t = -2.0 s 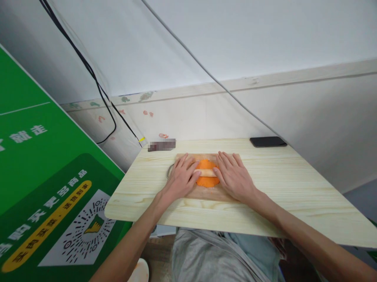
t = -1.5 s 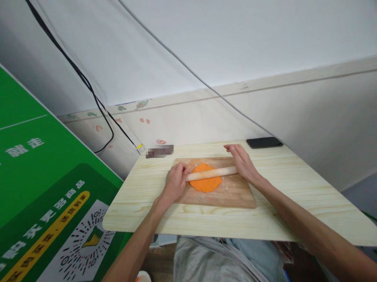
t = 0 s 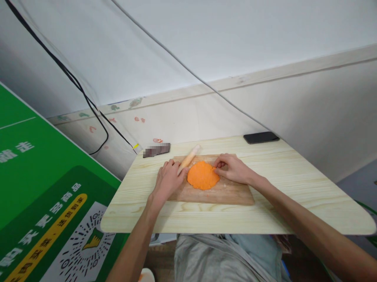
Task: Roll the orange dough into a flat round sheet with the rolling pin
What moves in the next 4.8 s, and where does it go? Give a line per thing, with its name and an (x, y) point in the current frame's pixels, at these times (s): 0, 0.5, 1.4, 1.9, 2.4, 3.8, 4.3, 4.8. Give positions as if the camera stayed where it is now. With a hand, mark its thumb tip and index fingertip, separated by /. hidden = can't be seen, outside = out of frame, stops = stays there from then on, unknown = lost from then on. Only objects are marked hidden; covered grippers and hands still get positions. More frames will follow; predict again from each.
wooden rolling pin: (185, 162) (191, 159) stops
left hand: (186, 167)/(183, 167) (205, 165)/(209, 161) (204, 164)/(207, 158) (198, 159)/(203, 155) (195, 158)/(200, 157) (197, 166)/(201, 165) stops
right hand: (217, 170)/(216, 169) (215, 170)/(214, 167) (212, 168)/(209, 162) (213, 165)/(203, 158) (210, 162)/(202, 162) (209, 166)/(201, 164) (212, 162)/(204, 165) (211, 163)/(203, 164)

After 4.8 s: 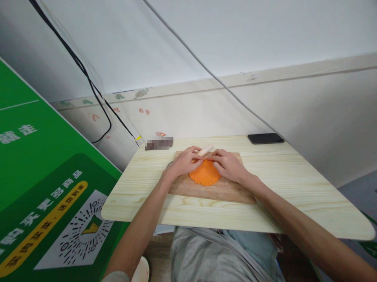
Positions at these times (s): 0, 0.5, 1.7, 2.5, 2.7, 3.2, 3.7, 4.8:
left hand: (201, 160)/(205, 162) (201, 161)/(207, 160) (199, 186)/(208, 157) (201, 185)/(206, 160) (202, 185)/(206, 161) (204, 185)/(207, 160) (210, 185)/(206, 158) (206, 188)/(209, 156)
right hand: (214, 161)/(205, 160) (215, 160)/(207, 161) (206, 184)/(202, 150) (207, 185)/(200, 153) (213, 181)/(200, 155) (211, 181)/(200, 156) stops

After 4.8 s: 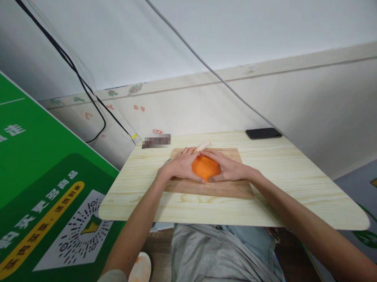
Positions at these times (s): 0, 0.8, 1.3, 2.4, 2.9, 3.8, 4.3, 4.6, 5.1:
wooden rolling pin: (191, 155) (192, 155) (191, 154) (191, 155) (192, 154) (195, 154) (198, 139) (200, 135) (198, 140)
left hand: (205, 184)/(207, 153) (201, 182)/(206, 154) (200, 183)/(205, 156) (200, 182)/(205, 156) (203, 183)/(207, 155) (188, 160)/(194, 153) (189, 149)/(192, 146) (198, 159)/(200, 157) (199, 159)/(201, 158)
right hand: (209, 180)/(198, 151) (207, 180)/(197, 151) (207, 180)/(197, 151) (212, 159)/(206, 153) (218, 163)/(214, 166) (209, 151)/(199, 147) (215, 143)/(210, 140) (217, 142)/(213, 141) (216, 145)/(212, 143)

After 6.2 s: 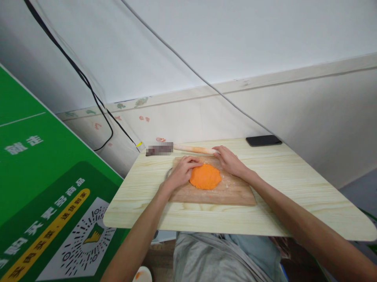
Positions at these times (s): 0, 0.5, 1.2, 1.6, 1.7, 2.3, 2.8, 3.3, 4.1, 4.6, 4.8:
wooden rolling pin: (199, 150) (200, 153) (202, 161) (203, 165) (202, 166) (203, 164) (204, 164) (204, 169) (207, 186) (206, 180) (204, 170)
left hand: (190, 168)/(203, 165) (183, 159)/(191, 153) (190, 159)/(190, 163) (189, 158)/(188, 166) (189, 158)/(187, 166) (191, 155)/(189, 161) (193, 156)/(193, 149) (194, 162)/(193, 156) (195, 195)/(197, 176) (195, 183)/(196, 166) (195, 164)/(193, 154)
right hand: (215, 153)/(211, 151) (214, 154)/(210, 152) (213, 154)/(214, 160) (215, 161)/(214, 164) (212, 159)/(215, 166) (212, 155)/(208, 157) (216, 154)/(210, 149) (216, 161)/(212, 154) (221, 197)/(221, 173) (218, 185)/(216, 164) (216, 165)/(214, 155)

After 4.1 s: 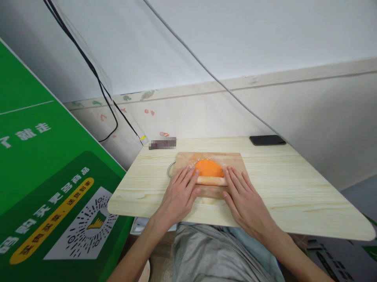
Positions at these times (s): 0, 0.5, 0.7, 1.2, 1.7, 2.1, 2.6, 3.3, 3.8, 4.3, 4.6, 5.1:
wooden rolling pin: (210, 180) (209, 175) (207, 166) (208, 160) (208, 165) (208, 171) (208, 166) (208, 165) (209, 174) (210, 174) (209, 164) (209, 164)
left hand: (198, 189)/(201, 170) (198, 177)/(199, 162) (199, 159)/(196, 150) (197, 150)/(194, 142) (198, 155)/(195, 148) (197, 166)/(195, 157) (197, 158)/(194, 148) (198, 160)/(197, 151) (198, 176)/(199, 162) (198, 174)/(199, 161) (200, 154)/(199, 146) (199, 157)/(198, 151)
right hand: (223, 192)/(225, 169) (220, 181)/(219, 160) (219, 161)/(217, 151) (218, 152)/(216, 143) (220, 159)/(221, 148) (220, 173)/(223, 156) (220, 159)/(219, 147) (219, 158)/(217, 146) (223, 175)/(221, 158) (224, 178)/(221, 159) (221, 155)/(220, 143) (221, 158)/(220, 149)

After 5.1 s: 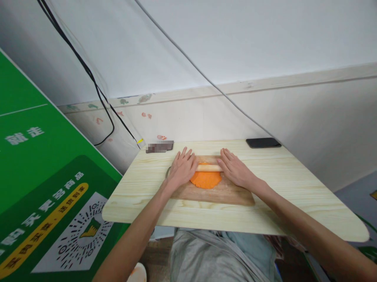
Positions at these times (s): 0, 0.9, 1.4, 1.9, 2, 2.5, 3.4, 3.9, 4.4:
wooden rolling pin: (207, 168) (208, 171) (206, 165) (207, 179) (206, 180) (205, 184) (206, 168) (208, 178) (208, 177)
left hand: (196, 160)/(195, 154) (196, 166)/(195, 160) (193, 156)/(192, 150) (191, 169)/(191, 162) (190, 172)/(190, 162) (189, 176)/(190, 165) (196, 159)/(195, 155) (197, 175)/(197, 164) (197, 173)/(196, 163)
right hand: (218, 161)/(218, 152) (220, 167)/(219, 155) (217, 157)/(216, 152) (218, 186)/(222, 164) (218, 191)/(223, 167) (216, 201)/(222, 176) (219, 161)/(216, 152) (221, 179)/(222, 159) (220, 177)/(220, 161)

